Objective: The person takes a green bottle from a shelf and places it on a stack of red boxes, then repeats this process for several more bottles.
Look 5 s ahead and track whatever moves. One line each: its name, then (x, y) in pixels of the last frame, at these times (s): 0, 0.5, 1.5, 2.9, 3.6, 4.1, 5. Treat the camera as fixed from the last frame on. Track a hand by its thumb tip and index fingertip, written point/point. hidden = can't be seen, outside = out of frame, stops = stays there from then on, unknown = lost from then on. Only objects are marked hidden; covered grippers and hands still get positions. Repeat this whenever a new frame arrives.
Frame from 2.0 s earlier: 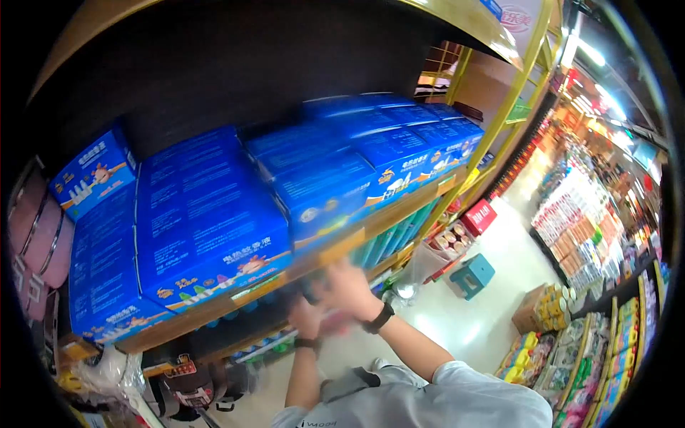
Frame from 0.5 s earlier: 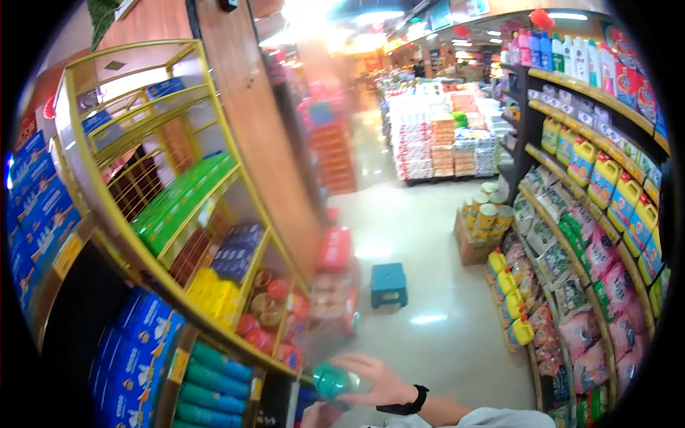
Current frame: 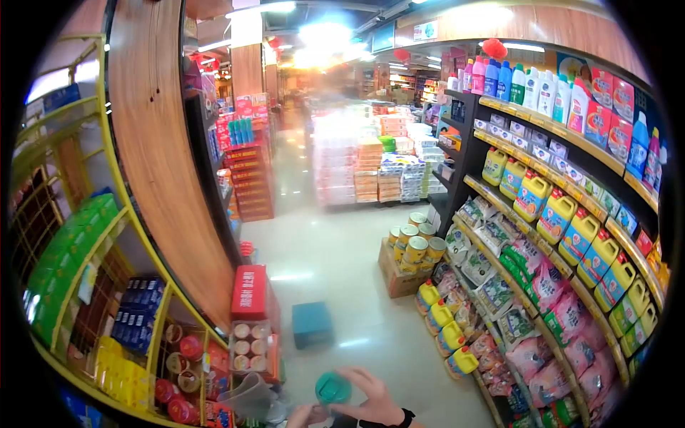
teal and blue spray bottle: (332, 391) (337, 287) (359, 184) (294, 132) (266, 129) (261, 122) (252, 117)
left hand: (308, 406)/(325, 404) (321, 328)/(328, 334) (349, 228)/(356, 234) (284, 161)/(287, 166) (263, 154)/(266, 157) (258, 145)/(260, 147) (253, 134)/(255, 134)
right hand: (332, 407)/(339, 369) (335, 288)/(341, 256) (360, 185)/(363, 170) (294, 128)/(296, 122) (266, 128)/(269, 121) (259, 122)/(262, 116) (253, 119)/(255, 113)

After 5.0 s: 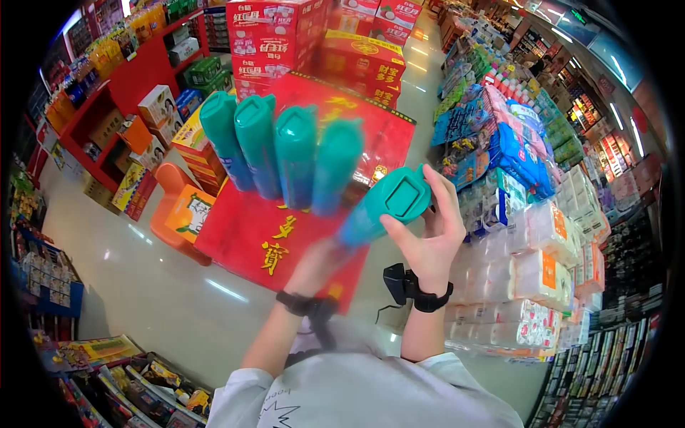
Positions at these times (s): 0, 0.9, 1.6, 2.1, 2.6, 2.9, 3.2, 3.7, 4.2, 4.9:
teal and blue spray bottle: (383, 207) (376, 183) (378, 189) (374, 187) (363, 202) stops
left hand: (339, 248)/(349, 241) (341, 238)/(346, 222) (341, 235)/(343, 227) (337, 230)/(339, 232) (379, 348)/(380, 349) outside outside outside unknown
right hand: (384, 220)/(423, 165) (371, 183)/(403, 138) (374, 192)/(408, 148) (373, 208)/(413, 174) outside outside outside unknown

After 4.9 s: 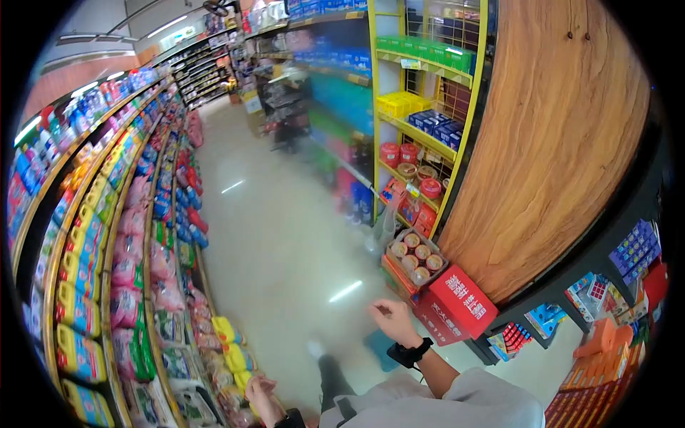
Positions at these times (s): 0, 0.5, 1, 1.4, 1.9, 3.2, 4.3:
teal and blue spray bottle: hidden hidden hidden hidden hidden (329, 96) (307, 139)
left hand: (253, 377)/(261, 376) (230, 253)/(237, 256) (246, 191)/(250, 196) (275, 140)/(278, 145) (316, 111)/(319, 107) (343, 106)/(346, 108) (313, 158)/(311, 166)
right hand: (370, 309)/(370, 309) (327, 210)/(327, 211) (319, 165)/(320, 168) (316, 123)/(317, 123) (309, 96)/(316, 89) (307, 80)/(309, 75) (283, 115)/(290, 108)

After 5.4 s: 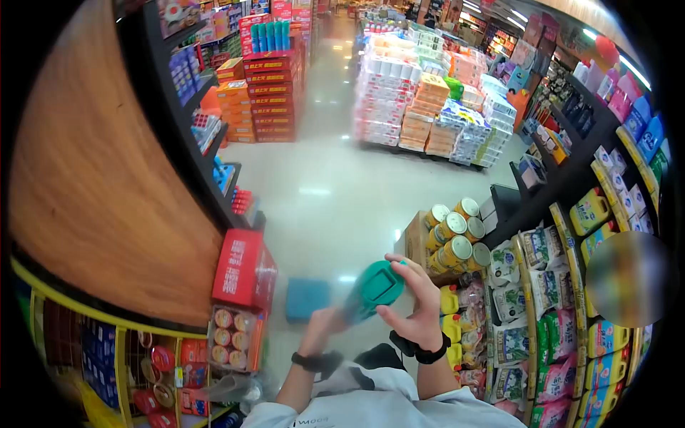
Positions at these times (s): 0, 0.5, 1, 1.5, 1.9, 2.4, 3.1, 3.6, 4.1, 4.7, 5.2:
teal and blue spray bottle: (372, 291) (396, 169) (371, 119) (329, 81) (302, 68) (275, 57) (253, 47) (251, 40) stops
left hand: (339, 312)/(345, 316) (384, 202)/(385, 206) (363, 150)/(364, 152) (317, 107)/(325, 113) (296, 89)/(302, 96) (268, 79)/(272, 84) (245, 66)/(248, 69) (243, 55)/(245, 59) (247, 50)/(249, 53) stops
right hand: (379, 306)/(394, 262) (419, 155)/(421, 126) (381, 100)/(382, 82) (334, 59)/(335, 47) (308, 51)/(309, 41) (282, 39)/(282, 31) (250, 35)/(253, 29) stops

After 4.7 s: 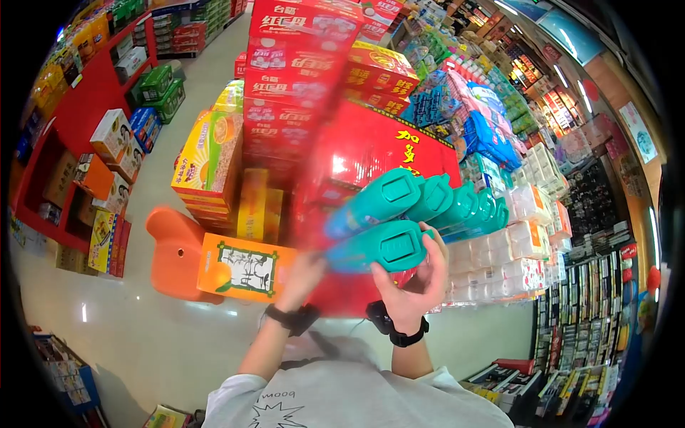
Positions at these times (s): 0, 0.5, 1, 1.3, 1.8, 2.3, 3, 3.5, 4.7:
teal and blue spray bottle: (378, 248) (375, 245) (375, 242) (375, 240) (377, 239) (375, 243) (374, 245) (363, 243) hidden
left hand: (320, 261)/(324, 257) (323, 260)/(327, 251) (325, 261)/(327, 248) (326, 262)/(327, 249) (339, 272)/(328, 244) (345, 272)/(327, 243) (338, 277)/(328, 250) (354, 341)/(348, 332) (498, 401)/(494, 403)
right hand: (375, 265)/(423, 233) (373, 258)/(420, 230) (373, 258)/(418, 227) (378, 257)/(422, 224) (379, 255)/(422, 223) (378, 257)/(420, 225) (388, 275)/(430, 239) (484, 369)/(488, 364) outside

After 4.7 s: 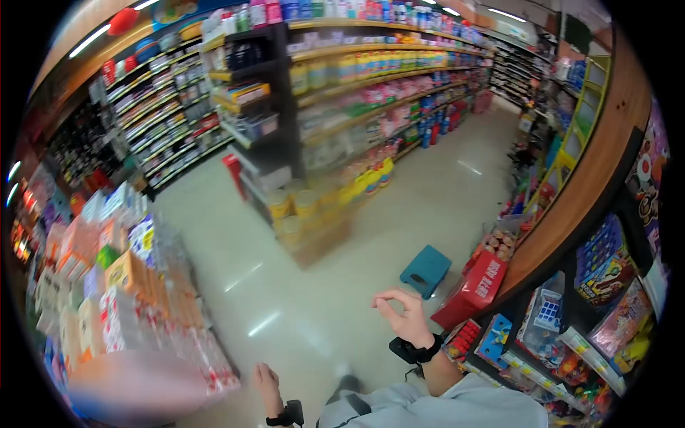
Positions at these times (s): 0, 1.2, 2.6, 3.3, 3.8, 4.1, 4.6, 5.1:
left hand: (261, 363)/(269, 373) (416, 147)/(413, 151) (473, 112)/(471, 115) (503, 120)/(501, 121) (530, 128)/(528, 129) (541, 137)/(541, 139) (548, 147)/(548, 149) (550, 146)/(549, 149)
right hand: (381, 302)/(378, 302) (464, 137)/(463, 138) (496, 112)/(497, 113) (520, 111)/(522, 112) (544, 125)/(547, 126) (551, 128)/(556, 128) stops

